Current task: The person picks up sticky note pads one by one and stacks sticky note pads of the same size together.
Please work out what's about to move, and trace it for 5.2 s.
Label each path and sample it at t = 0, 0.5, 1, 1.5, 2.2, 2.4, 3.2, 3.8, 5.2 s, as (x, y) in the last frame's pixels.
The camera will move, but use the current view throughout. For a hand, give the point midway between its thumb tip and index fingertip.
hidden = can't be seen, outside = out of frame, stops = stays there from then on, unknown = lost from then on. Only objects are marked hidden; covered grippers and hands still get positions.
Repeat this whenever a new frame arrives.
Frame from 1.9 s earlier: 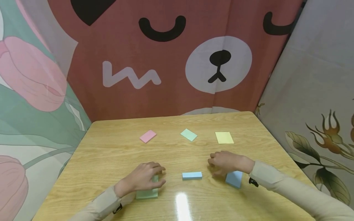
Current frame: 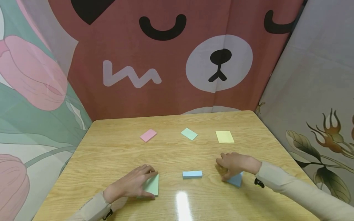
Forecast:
right hand: (224, 175) (224, 175) (224, 175) (224, 175) (222, 170) (222, 170) (219, 166) (216, 155) (222, 137)

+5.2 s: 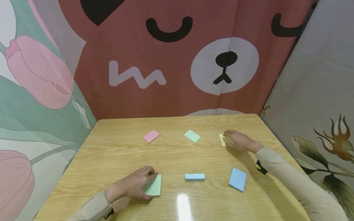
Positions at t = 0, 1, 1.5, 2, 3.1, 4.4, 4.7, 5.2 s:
yellow square sticky note pad: (228, 140) (228, 140) (229, 141) (228, 141) (228, 141) (223, 144) (221, 145) (218, 147)
right hand: (226, 140) (228, 144) (228, 145) (228, 145) (230, 144) (225, 146) (223, 147) (220, 149)

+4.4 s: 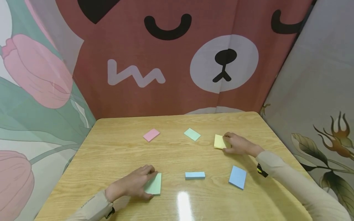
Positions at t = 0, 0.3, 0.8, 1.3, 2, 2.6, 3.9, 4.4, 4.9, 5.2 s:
yellow square sticky note pad: (223, 142) (221, 143) (218, 145) (214, 147) (209, 151) (204, 154) (196, 158) (195, 159) stops
right hand: (225, 144) (223, 145) (220, 148) (217, 149) (212, 153) (207, 155) (198, 160) stops

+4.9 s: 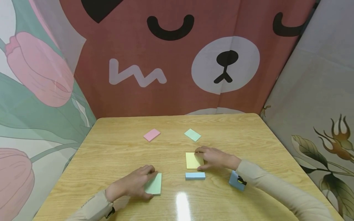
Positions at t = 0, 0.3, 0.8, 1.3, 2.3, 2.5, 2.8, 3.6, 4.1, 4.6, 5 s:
green square sticky note pad: (152, 184) (152, 184) (152, 184) (152, 184) (152, 184) (152, 183) (153, 183) (154, 180) (156, 178) (157, 176) (159, 173)
left hand: (157, 185) (157, 185) (157, 185) (157, 185) (158, 184) (158, 184) (158, 183) (159, 181) (161, 180) (162, 177) (164, 175)

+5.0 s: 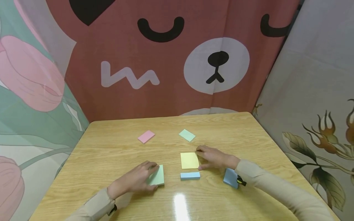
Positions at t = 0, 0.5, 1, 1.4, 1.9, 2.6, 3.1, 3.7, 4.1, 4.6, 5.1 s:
green square sticky note pad: (154, 175) (155, 173) (158, 170) (161, 168) (163, 164) (168, 160) (171, 159) (175, 157) (176, 158) (177, 157) (180, 156)
left hand: (159, 176) (161, 175) (163, 172) (166, 170) (168, 165) (173, 162) (176, 161) (181, 159) (181, 160) (182, 159) (186, 158)

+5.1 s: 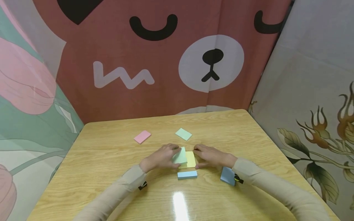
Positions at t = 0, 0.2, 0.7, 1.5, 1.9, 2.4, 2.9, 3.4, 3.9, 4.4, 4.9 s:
green square sticky note pad: (176, 155) (178, 156) (181, 156) (184, 157) stops
left hand: (182, 157) (184, 158) (187, 158) (189, 159) (190, 159) (190, 159) (184, 160) stops

